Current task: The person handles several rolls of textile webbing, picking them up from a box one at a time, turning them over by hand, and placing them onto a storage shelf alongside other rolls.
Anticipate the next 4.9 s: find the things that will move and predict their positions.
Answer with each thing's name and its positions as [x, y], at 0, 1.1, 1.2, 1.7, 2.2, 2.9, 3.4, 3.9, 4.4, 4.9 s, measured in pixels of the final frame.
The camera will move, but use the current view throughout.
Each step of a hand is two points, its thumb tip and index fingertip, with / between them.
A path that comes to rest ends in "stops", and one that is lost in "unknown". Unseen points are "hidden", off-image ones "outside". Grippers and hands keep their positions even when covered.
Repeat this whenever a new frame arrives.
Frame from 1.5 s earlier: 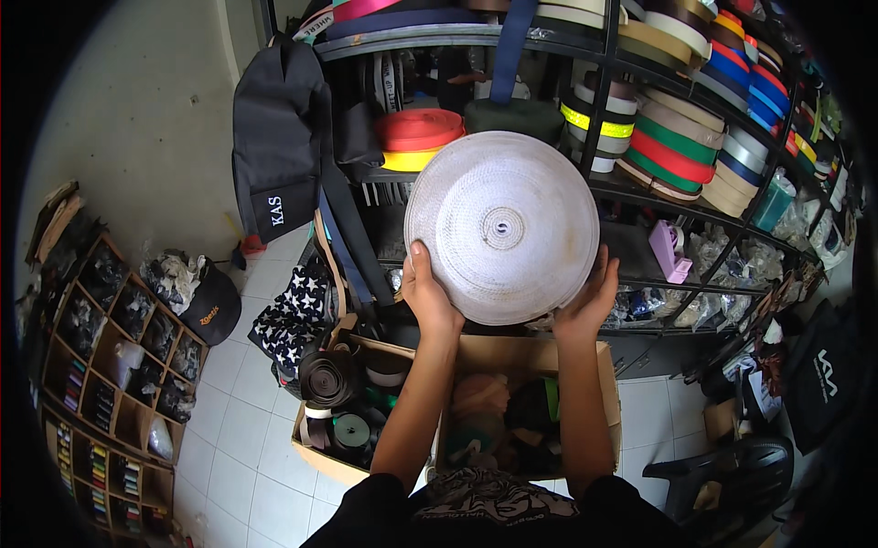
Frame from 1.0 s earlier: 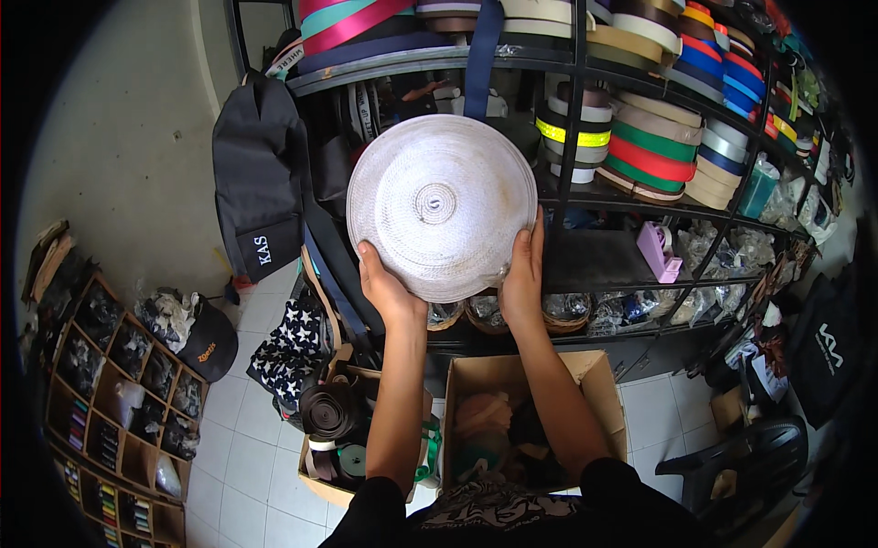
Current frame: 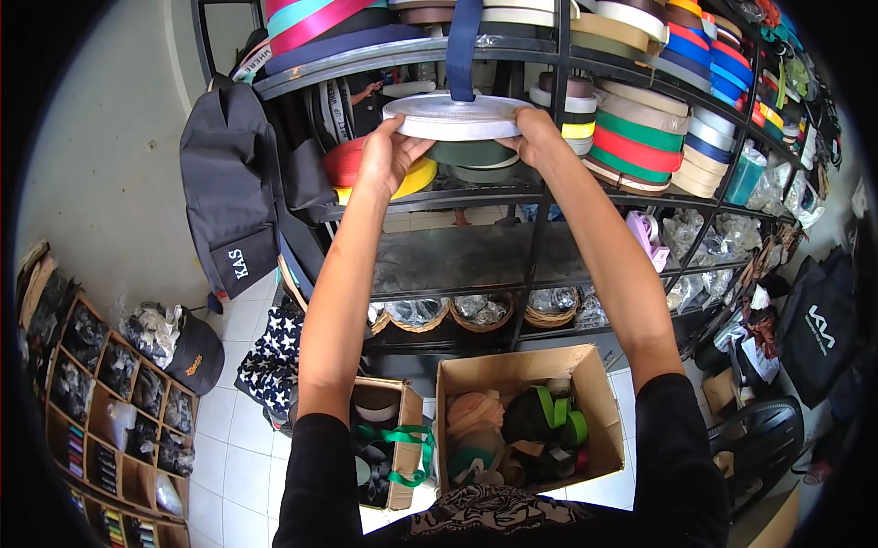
white webbing roll: [457, 118] [346, 142] [339, 150] [356, 146] [353, 148] hidden hidden hidden hidden hidden
left hand: [400, 114]/[414, 113] [309, 154]/[308, 155] [311, 171]/[299, 170] [330, 172]/[314, 160] [320, 161]/[301, 166] [433, 338]/[440, 335] [488, 452]/[482, 444] [516, 420]/[504, 404] [519, 419]/[509, 401] [528, 416]/[521, 408]
right hand: [511, 112]/[493, 102] [391, 126]/[398, 124] [377, 131]/[387, 128] [393, 129]/[395, 129] [395, 121]/[396, 149] [500, 322]/[498, 330] [527, 458]/[528, 463] [581, 466]/[582, 464] [590, 467]/[589, 463] [589, 469]/[589, 463]

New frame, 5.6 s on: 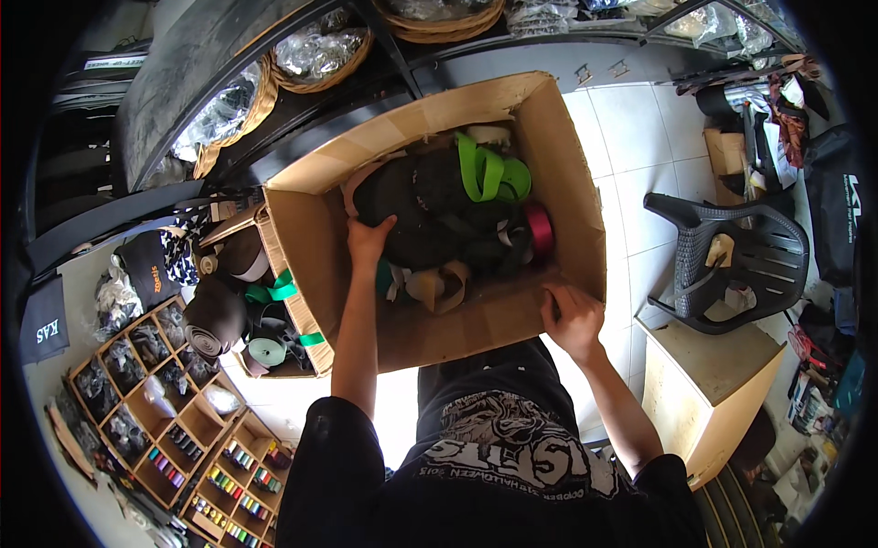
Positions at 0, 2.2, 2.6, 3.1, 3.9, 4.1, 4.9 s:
large black webbing roll: [409, 212] [431, 193] [424, 193] [416, 206] [250, 389] [223, 402] [217, 291]
left hand: [393, 218]/[359, 205] [448, 210]/[438, 188] [437, 205]/[414, 191] [416, 217]/[382, 188] [121, 299]/[167, 234] [83, 310]/[137, 237] [227, 349]/[238, 335]
right hand: [550, 294]/[548, 288] [431, 247]/[460, 197] [427, 257]/[439, 210] [474, 211]/[479, 183] [463, 173]/[410, 162] [489, 175]/[419, 152] [660, 176]/[503, 41]

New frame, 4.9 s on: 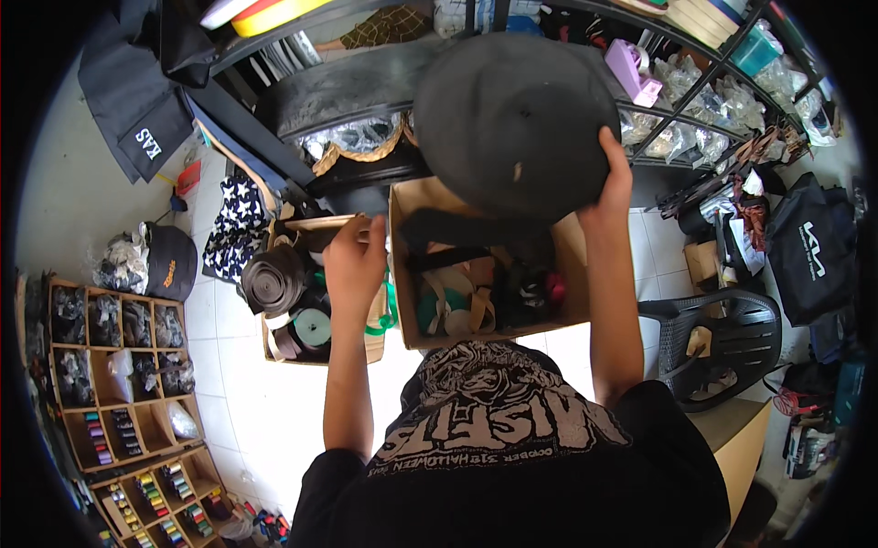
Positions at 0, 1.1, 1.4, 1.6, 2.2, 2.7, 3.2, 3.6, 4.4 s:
large black webbing roll: [516, 126] [390, 197] [355, 221] [341, 221] [327, 113] [365, 31] [423, 41] [432, 162] [295, 26]
left hand: [386, 219]/[384, 227] [363, 180]/[354, 112] [340, 224]/[326, 159] [287, 216]/[272, 137] [127, 161]/[164, 69] [162, 117]/[195, 75] [271, 137]/[300, 101] [307, 132]/[318, 115] unknown
right hand: [603, 128]/[575, 115] [628, 145]/[588, 57] [654, 117]/[590, 36] [623, 142]/[562, 54] [534, 164]/[533, 8] [499, 124]/[514, 83] [577, 53]/outside [510, 105]/[472, 23] [530, 6]/outside

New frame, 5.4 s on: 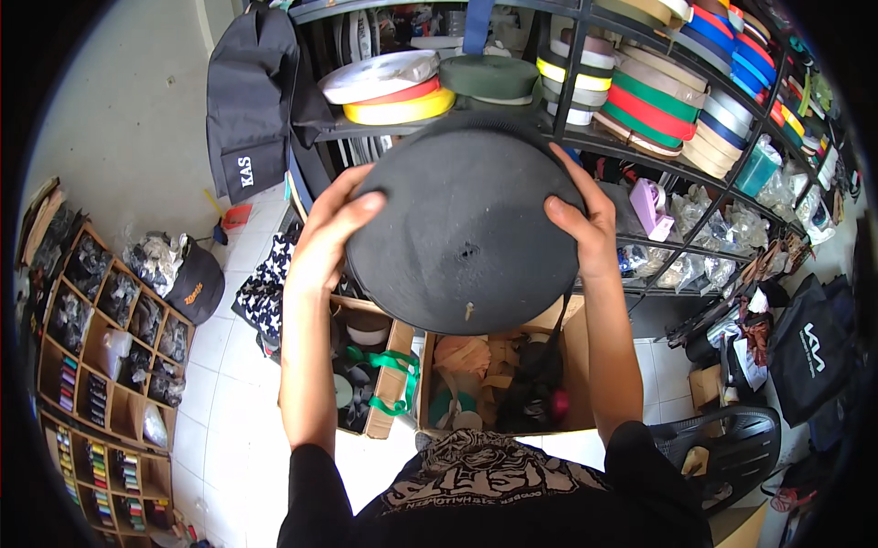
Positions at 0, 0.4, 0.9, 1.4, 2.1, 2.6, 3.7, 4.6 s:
large black webbing roll: [464, 226] [467, 269] [438, 295] [415, 212] [467, 253] [472, 272] [510, 290] [427, 150]
left hand: [377, 198]/[383, 174] [433, 251]/[407, 200] [413, 288]/[384, 231] [271, 193]/[277, 162] [348, 215]/[369, 206] [369, 211]/[378, 223] [503, 250]/[480, 216] [233, 138]/[265, 110]
right hand: [546, 206]/[546, 151] [551, 262]/[540, 188] [588, 254]/[562, 213] [542, 255]/[555, 178] [534, 228]/[544, 166] [529, 239]/[530, 184] [551, 282]/[539, 203] [609, 216]/[589, 155]

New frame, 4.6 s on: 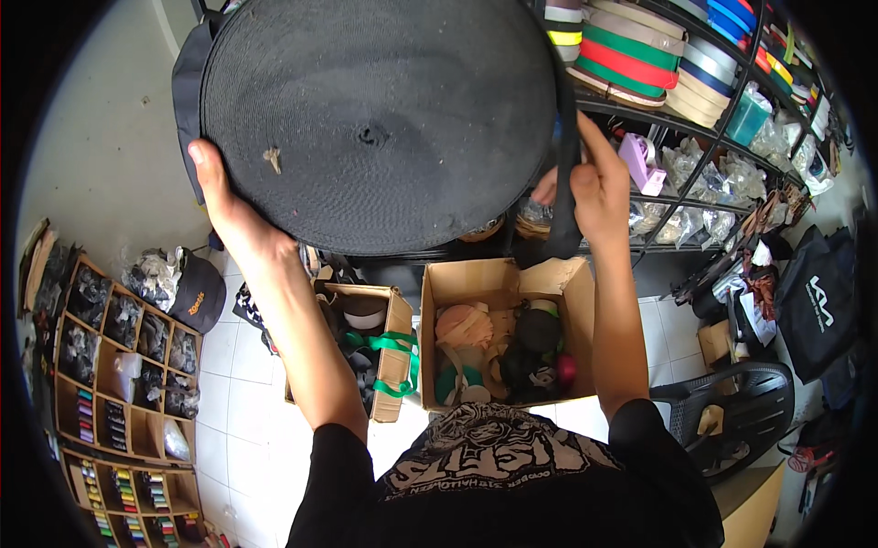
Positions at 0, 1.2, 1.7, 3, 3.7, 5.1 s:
large black webbing roll: [377, 121] [470, 118] [484, 217] [485, 287] [480, 298] [344, 80]
left hand: [191, 143]/[224, 111] [362, 196]/[398, 158] [376, 170]/[394, 170] [427, 193]/[434, 215] [463, 229]/[457, 227] [235, 101]/[251, 97]
right hand: [580, 165]/[557, 107] [509, 203]/[609, 165] [585, 215]/[580, 141] [551, 261]/[531, 188] [526, 271]/[504, 182] [460, 39]/[448, 34]

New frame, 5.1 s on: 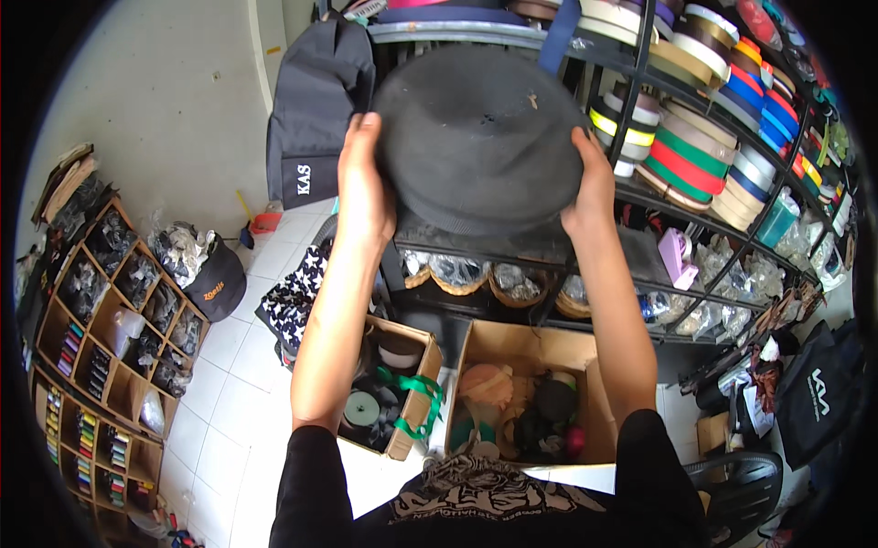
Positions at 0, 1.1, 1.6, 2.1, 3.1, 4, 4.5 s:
large black webbing roll: [480, 137] [463, 84] [451, 94] hidden hidden hidden hidden
left hand: [383, 117]/[381, 117] [427, 102]/[404, 85] [420, 113]/[406, 85] [437, 238]/[438, 222] [515, 423]/[515, 414] [527, 394]/[521, 391] [547, 386]/[543, 391]
right hand: [582, 134]/[567, 122] [504, 70]/[495, 73] [493, 74]/[496, 85] [542, 170]/[536, 170] [559, 415]/[560, 423] [561, 412]/[569, 415] [565, 407]/[565, 414]

